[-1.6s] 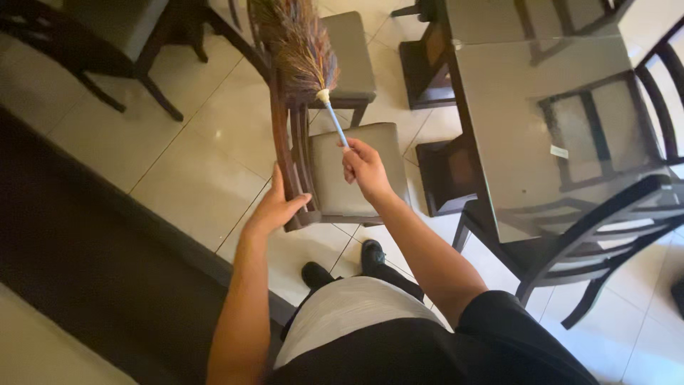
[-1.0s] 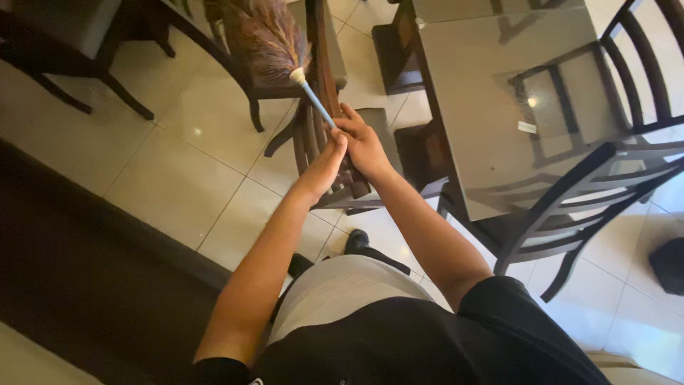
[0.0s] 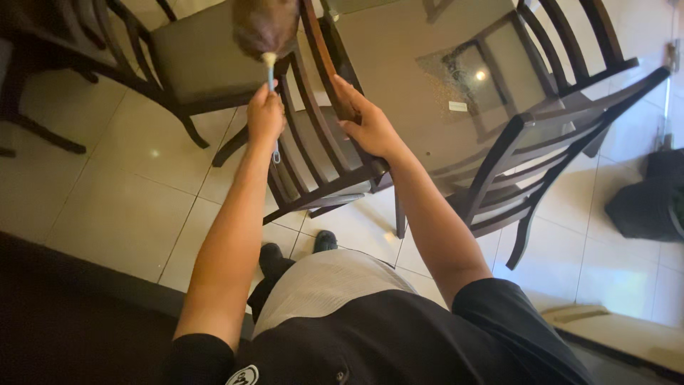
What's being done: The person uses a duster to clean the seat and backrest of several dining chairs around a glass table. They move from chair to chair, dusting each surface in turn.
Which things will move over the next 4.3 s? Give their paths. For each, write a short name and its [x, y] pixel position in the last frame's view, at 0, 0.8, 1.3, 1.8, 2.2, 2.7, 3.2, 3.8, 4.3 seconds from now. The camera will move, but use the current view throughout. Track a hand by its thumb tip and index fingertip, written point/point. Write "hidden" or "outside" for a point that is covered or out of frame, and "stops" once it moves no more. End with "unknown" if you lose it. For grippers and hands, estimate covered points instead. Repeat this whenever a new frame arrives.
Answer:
brown feather duster with blue handle: [268, 43] [276, 46] [244, 133] [263, 64] [257, 137] [294, 120] [325, 108] [284, 201] [323, 132]
dark wooden slat-back chair with grey seat: [315, 134] [288, 127] [275, 135] [273, 138] [288, 143] [329, 139] [319, 147] [326, 147] [313, 159]
left hand: [272, 94]/[278, 85] [276, 98]/[279, 91] [252, 154]/[256, 157] [258, 110]/[266, 106] [259, 167]/[264, 170] [297, 176]/[296, 166] [330, 161]/[327, 147] [302, 226]/[298, 217] [334, 192]/[323, 174]
right hand: [342, 127]/[338, 79] [335, 131]/[331, 79] [327, 136]/[323, 83] [326, 135]/[321, 81] [344, 135]/[340, 81] [376, 122]/[372, 70] [375, 112]/[373, 72] [373, 111]/[370, 76] [369, 114]/[365, 81]

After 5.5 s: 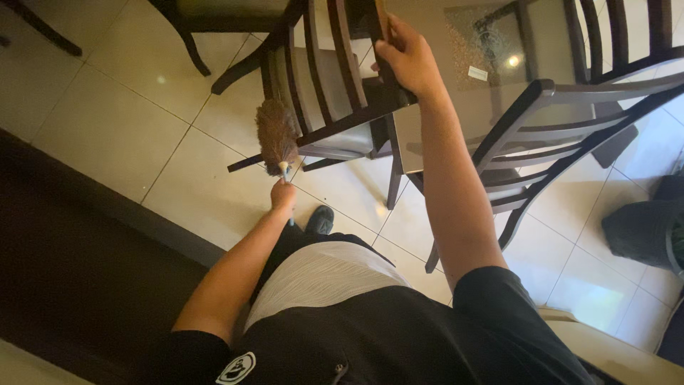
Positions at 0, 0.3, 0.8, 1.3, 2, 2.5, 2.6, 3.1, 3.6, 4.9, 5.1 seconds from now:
brown feather duster with blue handle: [279, 144] [342, 71] [269, 155] [337, 90] [329, 96] [299, 152] [293, 151] [338, 60] [322, 54] outside [246, 104]
dark wooden slat-back chair with grey seat: [318, 88] [309, 89] [311, 92] [295, 95] [336, 96] [352, 99] [353, 94] [343, 93] [335, 80] [317, 79] [319, 74]
left hand: [293, 180]/[297, 176] [340, 143]/[340, 126] [274, 185]/[274, 183] [325, 167]/[330, 156] [345, 156]/[345, 155] [317, 180]/[316, 183] [316, 179]/[314, 183] [336, 125]/[336, 122] [324, 117]/[329, 122] [303, 67]/[309, 75] [261, 120]/[264, 131]
right hand: [380, 48]/[385, 17] [390, 63]/[392, 24] [386, 62]/[387, 24] [384, 60]/[384, 22] [404, 59]/[402, 24] [413, 56]/[415, 21] [412, 56]/[413, 22] [411, 58]/[414, 22] [415, 61]/[415, 27] [392, 68]/[397, 32] [398, 70]/[403, 34]

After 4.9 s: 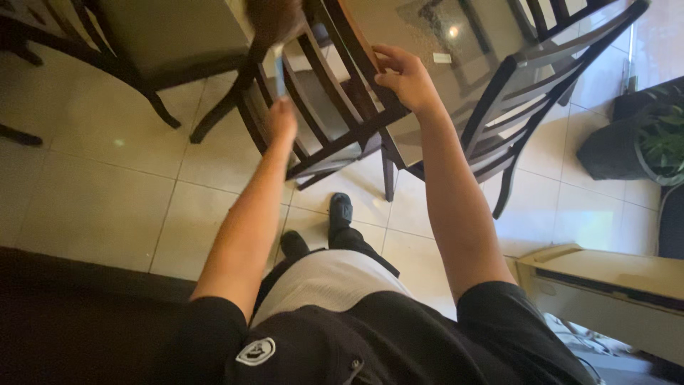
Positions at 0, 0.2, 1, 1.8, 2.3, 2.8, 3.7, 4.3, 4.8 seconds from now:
brown feather duster with blue handle: [278, 32] [235, 146] [251, 93] [271, 58] [271, 52] [265, 146] [287, 177] [304, 105] [303, 121]
dark wooden slat-back chair with grey seat: [312, 107] [313, 102] [325, 101] [307, 107] [297, 111] [304, 117] [333, 120] [337, 123] [339, 117]
left hand: [284, 97]/[290, 102] [254, 157]/[259, 165] [272, 139]/[276, 143] [291, 135]/[295, 139] [297, 128]/[307, 137] [288, 194]/[289, 197] [314, 212]/[311, 214] [327, 171]/[326, 174] [331, 183]/[332, 186]
right hand: [379, 79]/[375, 45] [385, 79]/[380, 46] [387, 78]/[383, 44] [369, 84]/[363, 51] [360, 86]/[353, 53] [371, 81]/[359, 49] [379, 68]/[369, 38] stops

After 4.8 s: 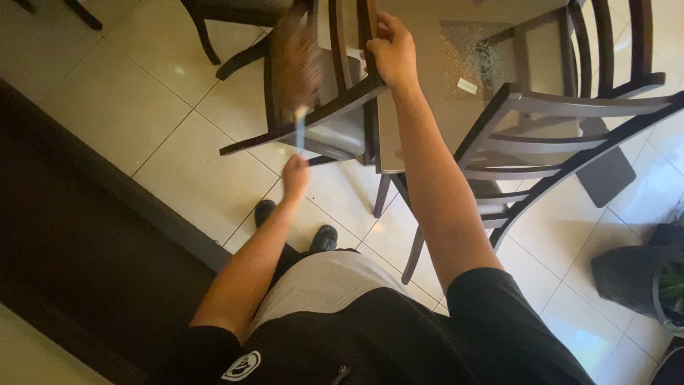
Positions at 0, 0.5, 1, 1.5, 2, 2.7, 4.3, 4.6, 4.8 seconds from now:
brown feather duster with blue handle: [299, 83] [287, 118] [327, 68] [274, 143] [325, 48] outside outside [254, 78] [277, 43]
dark wooden slat-back chair with grey seat: [323, 83] [331, 85] [327, 88] [333, 82] [332, 84] [316, 65] [312, 62] [323, 68] [328, 68]
left hand: [302, 154]/[304, 159] [291, 179]/[293, 187] [336, 157]/[340, 167] [296, 179]/[302, 185] [309, 125]/[312, 135] [315, 66]/[318, 76] [309, 40]/[313, 53] [264, 107]/[267, 110] [278, 91]/[282, 99]
right hand: [373, 45]/[378, 14] [379, 48]/[384, 17] [374, 45]/[379, 14] [381, 48]/[386, 17] [387, 51]/[390, 22] [379, 55]/[388, 24] [373, 57]/[378, 27] [385, 61]/[395, 33] [382, 58]/[390, 30]

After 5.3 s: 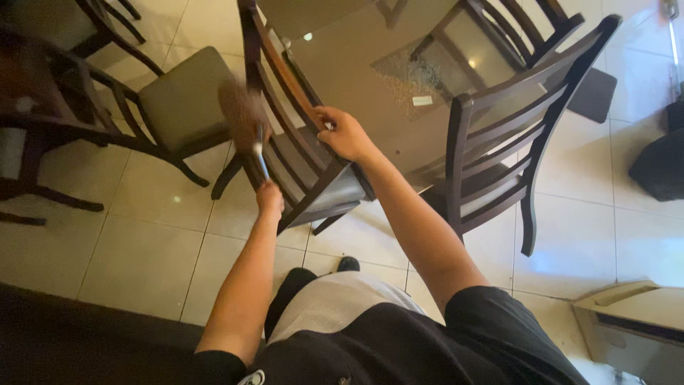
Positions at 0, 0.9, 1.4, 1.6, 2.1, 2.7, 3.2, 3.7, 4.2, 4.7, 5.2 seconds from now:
brown feather duster with blue handle: [248, 124] [230, 147] [212, 51] [218, 43] [280, 17] [324, 6] [342, 11] [332, 11] [304, 34] [245, 54] [242, 71]
dark wooden slat-back chair with grey seat: [301, 160] [303, 160] [300, 165] [300, 163] [312, 155] [327, 159] [337, 158] [342, 152] [341, 148] [340, 144] [347, 147]
left hand: [270, 178]/[276, 182] [248, 181]/[253, 190] [243, 119]/[255, 128] [252, 109]/[267, 114] [294, 88]/[309, 95] [327, 77]/[340, 87] [340, 76]/[353, 84] [332, 77]/[344, 86] [302, 108]/[313, 115] [253, 124]/[268, 129] [244, 137]/[259, 143]
right hand: [321, 136]/[317, 107] [327, 139]/[323, 110] [288, 160]/[289, 140] [289, 162]/[288, 135] [335, 148]/[333, 135] [373, 135]/[363, 104] [380, 126]/[379, 108] [384, 119]/[388, 101] [382, 113]/[386, 88] [353, 134]/[348, 114] [387, 161]/[396, 138]

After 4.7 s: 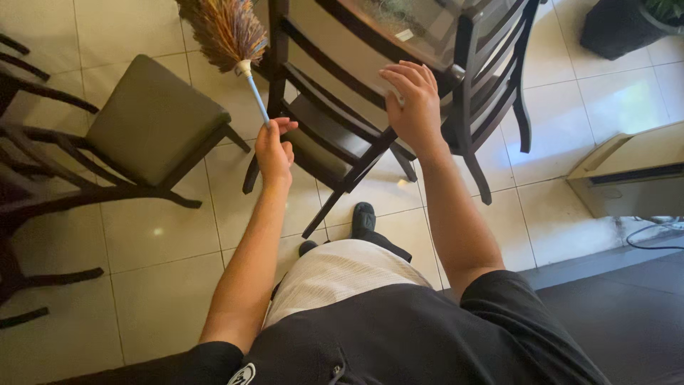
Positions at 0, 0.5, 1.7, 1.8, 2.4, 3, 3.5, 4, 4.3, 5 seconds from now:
brown feather duster with blue handle: [235, 48] [239, 68] [258, 96] [247, 105] [132, 159] [62, 110] [57, 81] [30, 38] [76, 21] outside
dark wooden slat-back chair with grey seat: [126, 137] [126, 137] [126, 137] [126, 137] [126, 137] [126, 137] [117, 152] [116, 105] [123, 76] [106, 57]
left hand: [271, 122]/[286, 122] [267, 140]/[282, 140] [257, 180]/[276, 177] [234, 192]/[254, 188] [72, 253]/[87, 242] outside outside outside outside outside
right hand: [392, 94]/[384, 74] [431, 109]/[442, 82] [268, 168]/[266, 167] [253, 173]/[251, 173] [174, 200]/[173, 200] [107, 160]/[111, 158] [90, 127]/[96, 127] [55, 106]/[63, 102] [83, 91]/[93, 88] [95, 43]/[103, 40]

